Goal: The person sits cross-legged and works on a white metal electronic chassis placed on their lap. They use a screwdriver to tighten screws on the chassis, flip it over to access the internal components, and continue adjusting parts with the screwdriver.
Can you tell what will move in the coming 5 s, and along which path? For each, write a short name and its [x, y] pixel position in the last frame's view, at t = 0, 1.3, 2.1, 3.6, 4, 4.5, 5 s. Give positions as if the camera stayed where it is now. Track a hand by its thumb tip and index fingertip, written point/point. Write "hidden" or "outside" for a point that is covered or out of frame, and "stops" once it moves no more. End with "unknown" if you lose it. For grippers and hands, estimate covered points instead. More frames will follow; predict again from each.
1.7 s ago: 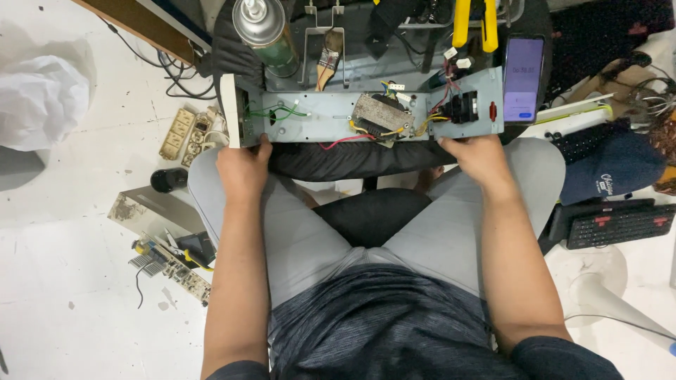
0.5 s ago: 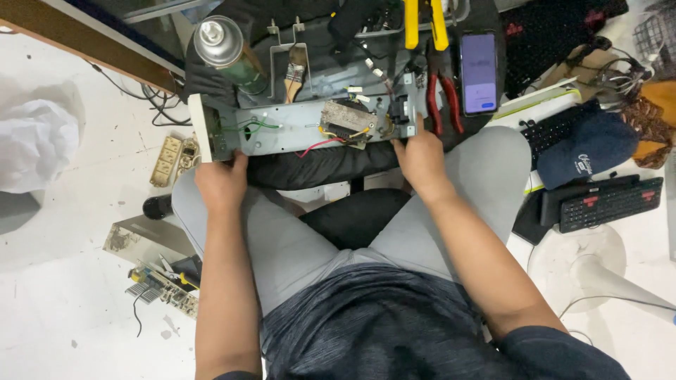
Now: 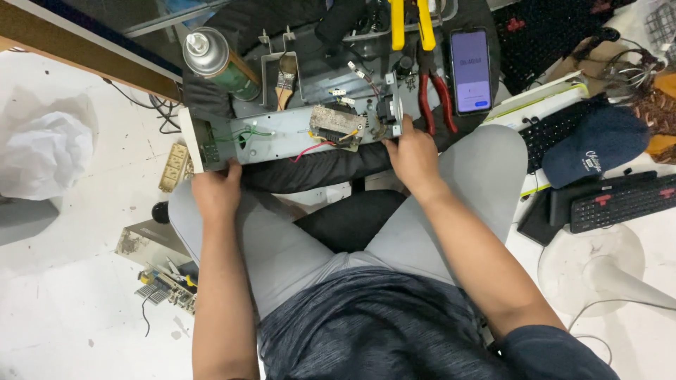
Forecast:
white metal electronic chassis: [294, 133] [303, 128] [305, 144] [303, 127] [296, 127] [301, 116] [301, 114]
left hand: [228, 159]/[227, 177] [185, 140]/[205, 150] [203, 148]/[212, 145] [226, 175]/[188, 110] [224, 173]/[165, 114] [231, 163]/[164, 119] [237, 167]/[202, 139]
right hand: [386, 140]/[405, 116] [411, 109]/[404, 112] [410, 105]/[395, 121] [405, 156]/[416, 98] [395, 151]/[424, 58] [395, 135]/[415, 50] [395, 136]/[410, 59]

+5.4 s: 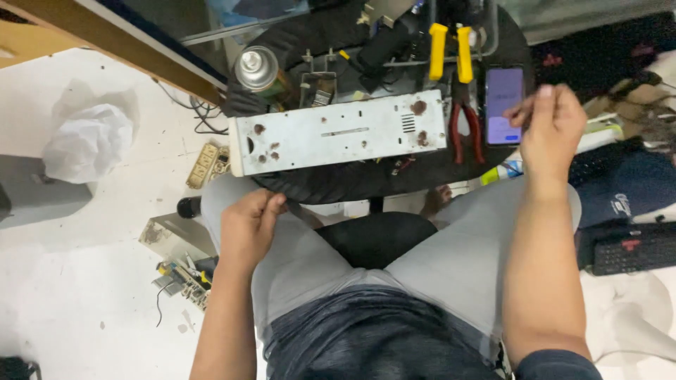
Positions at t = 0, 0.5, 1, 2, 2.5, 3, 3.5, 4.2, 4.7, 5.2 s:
screwdriver with translucent dark handle: hidden hidden hidden [538, 49] [523, 31] [510, 22] [511, 18] [515, 46] [514, 52] [509, 49]
left hand: [280, 198]/[284, 206] [383, 235]/[383, 229] [366, 233]/[366, 234] [511, 41]/outside [509, 54]/outside [505, 40]/[526, 3] [497, 33]/[537, 0] [487, 69]/[560, 2] [487, 74]/[543, 13] [502, 75]/[514, 35]
right hand: [544, 95]/[529, 106] [480, 111]/[478, 102] [471, 34]/[485, 56] [456, 107]/[449, 105] [457, 95]/[475, 108] [457, 90]/[468, 102] [449, 89]/[467, 102] [454, 96]/[474, 105] [455, 93]/[467, 89] [464, 91]/[469, 100]

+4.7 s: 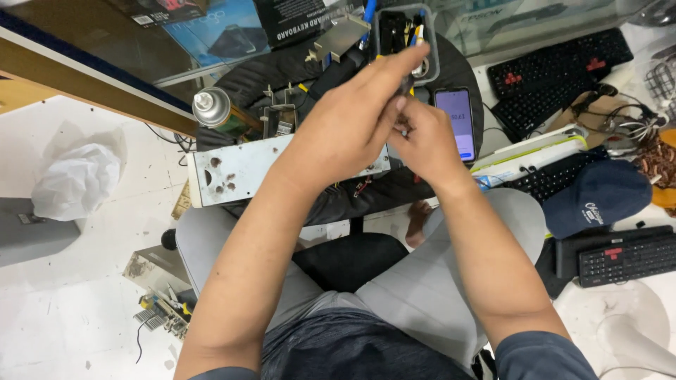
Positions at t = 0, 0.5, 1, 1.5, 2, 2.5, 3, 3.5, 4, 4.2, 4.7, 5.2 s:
screwdriver with translucent dark handle: [407, 84] [405, 81] [403, 79] [401, 76] [407, 73] [411, 68] [400, 82] [390, 76] [274, 153] [268, 187] [272, 202] [274, 204]
left hand: [389, 104]/[423, 50] [410, 102]/[412, 68] [395, 114]/[432, 70] [407, 91]/[399, 55] [422, 100]/[410, 51] [407, 93]/[422, 35] [416, 102]/[402, 65] [396, 106]/[378, 84] [308, 161]/[296, 155] [298, 191]/[288, 184] [296, 208]/[287, 199] [298, 210]/[290, 201]
right hand: [388, 118]/[398, 114] [400, 115]/[406, 124] [382, 123]/[394, 108] [391, 122]/[393, 120] [406, 113]/[399, 110] [397, 120]/[410, 123] [391, 125]/[402, 128] [376, 124]/[383, 122] [434, 122]/[434, 113] [423, 132]/[421, 127] [401, 130]/[397, 121] [408, 126]/[404, 125]

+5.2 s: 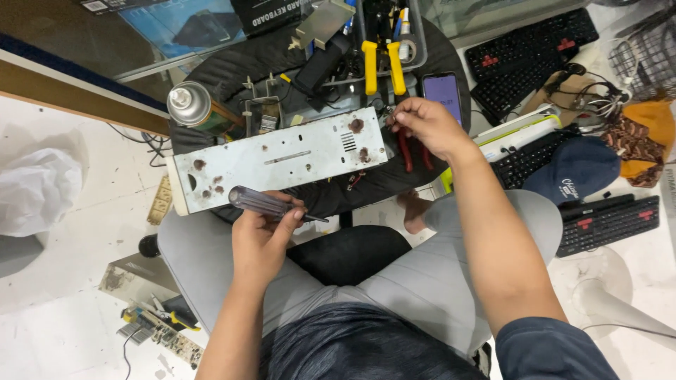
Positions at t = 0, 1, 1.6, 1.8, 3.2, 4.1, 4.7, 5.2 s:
screwdriver with translucent dark handle: [271, 206] [284, 208] [275, 218] [272, 220] [286, 212] [334, 75] [381, 76] [382, 68]
small metal screw: hidden hidden hidden [391, 115] [370, 114] [373, 116] hidden hidden
left hand: [298, 210]/[287, 201] [310, 213]/[300, 204] [303, 222]/[293, 213] [298, 224]/[289, 214] [313, 219]/[303, 207] [365, 93]/[349, 83] [392, 100]/[372, 80] [395, 94]/[372, 65]
right hand: [400, 116]/[396, 114] [398, 127]/[397, 115] [390, 106]/[391, 104] [397, 111]/[392, 109] [376, 114]/[372, 111] [377, 120]/[372, 115] [377, 118]/[377, 117] [379, 117]/[373, 112]

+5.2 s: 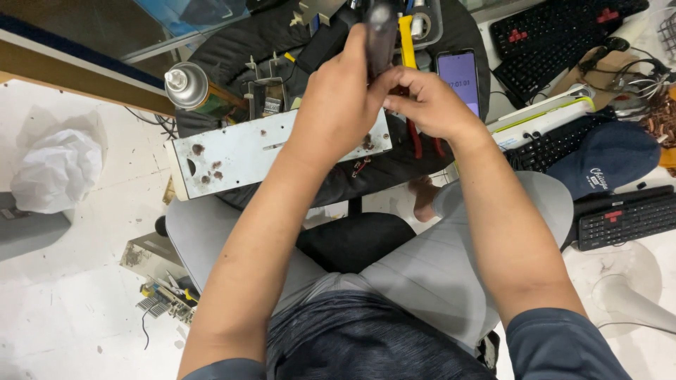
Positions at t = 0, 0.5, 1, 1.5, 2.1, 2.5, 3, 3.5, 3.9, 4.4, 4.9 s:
screwdriver with translucent dark handle: [380, 44] [381, 56] [406, 63] [386, 56] [420, 51] [415, 50] [406, 46] [398, 41] [390, 37] [352, 29] [370, 32]
left hand: [395, 73]/[370, 41] [392, 86]/outside [429, 61]/[441, 16] [424, 47]/[428, 25] [441, 48]/[459, 22] [448, 36]/[460, 11] [437, 53]/[454, 24] [408, 68]/[445, 5] outside/[397, 50] [398, 11]/[374, 57] [397, 63]/[373, 63]
right hand: [382, 99]/[376, 94] [389, 86]/[391, 93] [399, 93]/[414, 106] [382, 84]/[394, 41] [412, 75]/[404, 64] [400, 76]/[408, 79] [403, 86]/[395, 78] [398, 84]/[394, 69] [375, 148]/[372, 75] [374, 159]/[375, 101] [373, 160]/[373, 101]

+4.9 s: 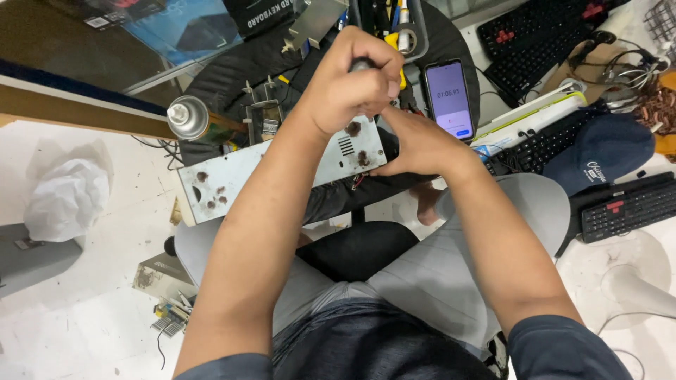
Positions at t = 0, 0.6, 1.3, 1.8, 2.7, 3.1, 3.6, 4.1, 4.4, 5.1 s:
screwdriver with translucent dark handle: [361, 68] [352, 172] [346, 236] [354, 220] [317, 211] stops
left hand: [387, 94]/[366, 94] [379, 321]/[367, 305] [367, 296]/[362, 285] [346, 231]/[345, 219] [310, 188]/[307, 173] [283, 203]/[279, 183] [329, 238]/[327, 240] [321, 222]/[316, 233] [317, 223]/[311, 235] [358, 227]/[363, 214]
right hand: [373, 176]/[369, 119] [443, 130]/[438, 131] [373, 215]/[374, 209] [362, 213]/[362, 212] [346, 218]/[350, 213] [333, 191]/[328, 183] [346, 228]/[350, 239] [402, 109]/[398, 101] [388, 105]/[388, 97] [381, 208]/[384, 195]

